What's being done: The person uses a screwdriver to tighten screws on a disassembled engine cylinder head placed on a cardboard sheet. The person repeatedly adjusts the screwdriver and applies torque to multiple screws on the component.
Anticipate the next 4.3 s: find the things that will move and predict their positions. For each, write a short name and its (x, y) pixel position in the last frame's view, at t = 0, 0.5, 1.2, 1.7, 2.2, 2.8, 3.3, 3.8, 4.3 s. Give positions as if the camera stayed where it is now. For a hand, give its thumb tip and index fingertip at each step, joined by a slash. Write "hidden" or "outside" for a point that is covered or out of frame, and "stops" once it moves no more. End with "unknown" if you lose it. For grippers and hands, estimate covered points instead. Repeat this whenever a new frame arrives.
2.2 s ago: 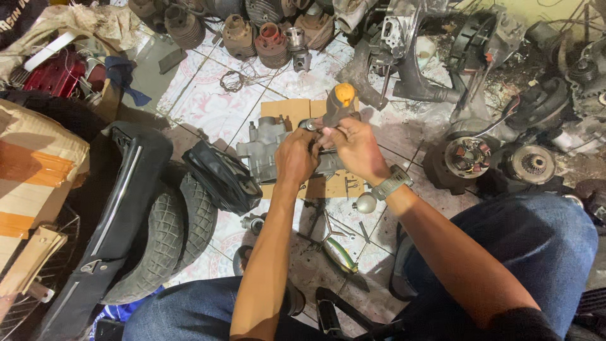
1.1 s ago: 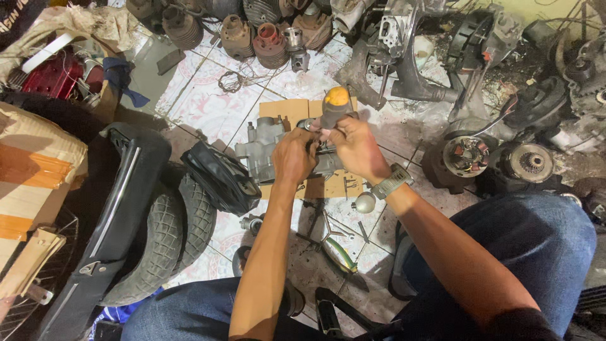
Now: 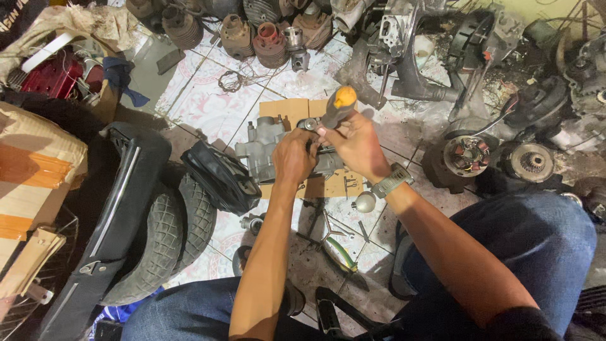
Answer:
screwdriver with gray and orange handle: (338, 109) (333, 111) (336, 107) (332, 110) (331, 109) (346, 86) (442, 51) (448, 50) (441, 44)
left hand: (315, 146)/(315, 141) (315, 147)/(316, 139) (316, 146)/(316, 140) (315, 146)/(312, 141) (316, 146)/(311, 141) (320, 145)/(315, 141) (346, 199)/(341, 199) (343, 187)/(341, 190) (319, 223)/(318, 211)
right hand: (319, 128)/(321, 123) (322, 130)/(315, 123) (322, 129)/(320, 119) (323, 127)/(316, 128) (321, 129)/(315, 125) (333, 116)/(323, 108) (406, 90)/(403, 80) (413, 89)/(409, 82) (405, 88)/(399, 74)

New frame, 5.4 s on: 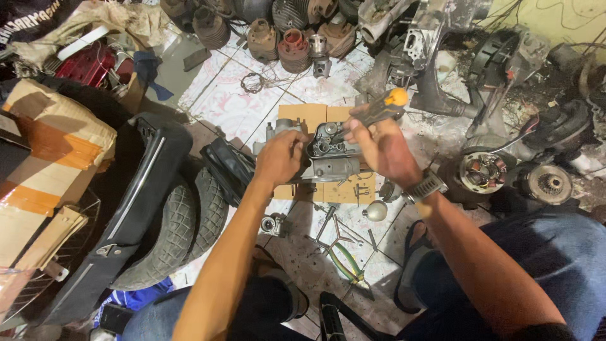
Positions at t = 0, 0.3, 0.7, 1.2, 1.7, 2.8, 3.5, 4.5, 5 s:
screwdriver with gray and orange handle: (375, 112) (363, 108) (357, 108) (353, 109) (340, 107) (340, 111) (345, 102) (339, 105) (338, 114)
left hand: (299, 146)/(304, 142) (309, 138)/(320, 132) (315, 141)/(325, 134) (316, 141)/(325, 135) (316, 141)/(324, 135) (317, 141)/(324, 136) (316, 142)/(325, 133) (323, 138)/(327, 132) (324, 139)/(326, 134)
right hand: (354, 122)/(349, 111) (347, 121)/(342, 107) (345, 127)/(338, 110) (341, 126)/(336, 108) (331, 116)/(337, 101) (322, 122)/(326, 116) (331, 115)/(331, 103) (329, 122)/(326, 105) (325, 129)/(326, 119)

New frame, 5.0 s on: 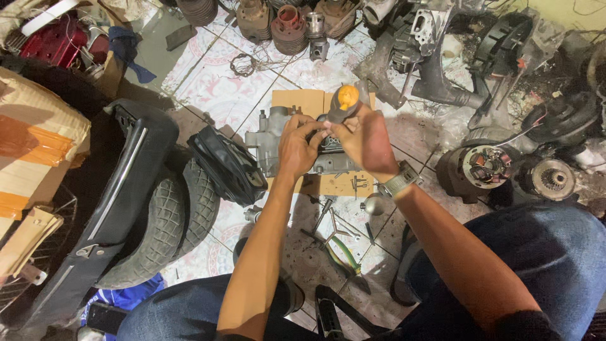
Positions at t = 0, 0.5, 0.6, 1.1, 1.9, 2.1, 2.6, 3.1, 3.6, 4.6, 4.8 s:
screwdriver with gray and orange handle: (342, 107) (342, 103) (345, 100) (347, 101) (358, 104) (355, 106) (354, 97) (349, 101) (348, 101) stops
left hand: (325, 133)/(327, 127) (317, 130)/(325, 125) (303, 128)/(315, 116) (279, 199)/(278, 195) (315, 189)/(310, 185) (285, 197)/(287, 195) (267, 129)/(269, 122) (320, 136)/(326, 125) (324, 133)/(328, 127) stops
right hand: (328, 124)/(328, 111) (330, 122)/(323, 122) (330, 118)/(323, 119) (331, 120)/(323, 122) (338, 121)/(331, 124) (338, 123)/(329, 124) (332, 121)/(331, 112) stops

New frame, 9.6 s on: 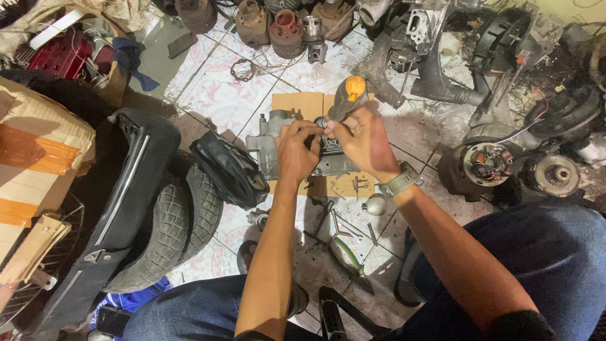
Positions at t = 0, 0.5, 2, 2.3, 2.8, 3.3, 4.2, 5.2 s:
screwdriver with gray and orange handle: (347, 99) (345, 100) (346, 102) (344, 104) (345, 101) (362, 102) (479, 66) (410, 84)
left hand: (318, 140)/(323, 135) (317, 140)/(323, 136) (319, 141)/(323, 135) (318, 141)/(324, 135) (321, 140)/(324, 134) (322, 137)/(322, 134) (355, 196)/(351, 198) (342, 183)/(340, 182)
right hand: (329, 123)/(323, 116) (328, 123)/(325, 116) (328, 125)/(326, 116) (330, 125)/(322, 119) (330, 123)/(324, 116) (340, 122)/(330, 120) (433, 89)/(429, 85) (374, 111)/(382, 88)

